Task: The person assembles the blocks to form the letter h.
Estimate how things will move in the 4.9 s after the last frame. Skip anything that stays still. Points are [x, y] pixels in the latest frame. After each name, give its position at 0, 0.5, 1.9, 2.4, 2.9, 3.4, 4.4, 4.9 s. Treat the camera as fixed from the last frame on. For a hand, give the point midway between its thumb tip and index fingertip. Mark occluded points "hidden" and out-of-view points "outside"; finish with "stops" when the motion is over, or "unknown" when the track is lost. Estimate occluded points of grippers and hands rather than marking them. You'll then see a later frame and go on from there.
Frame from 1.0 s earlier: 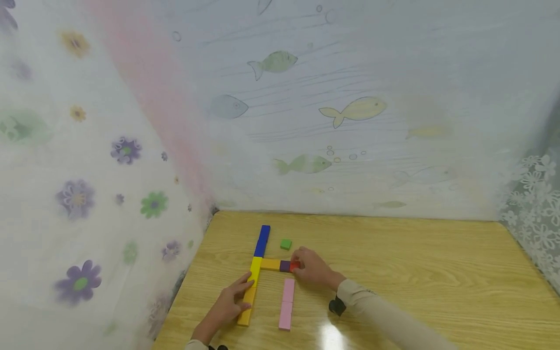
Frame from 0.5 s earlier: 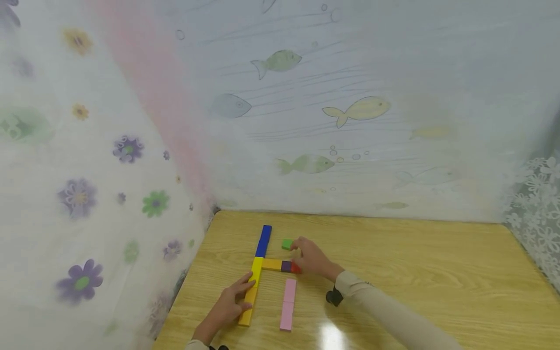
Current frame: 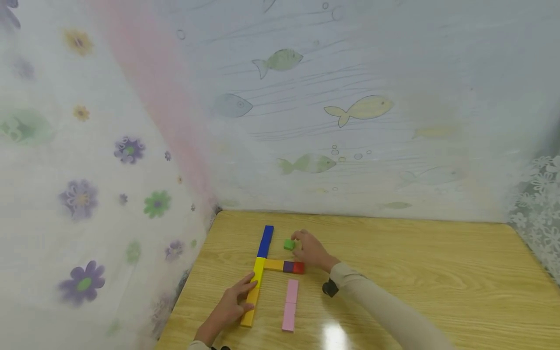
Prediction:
small green block: [289, 245] [290, 245] [293, 245] [297, 245] [296, 253] [295, 267] [293, 281] [293, 281]
right hand: [291, 246] [291, 246] [290, 246] [294, 246] [293, 254] [292, 268] [287, 287] [282, 306]

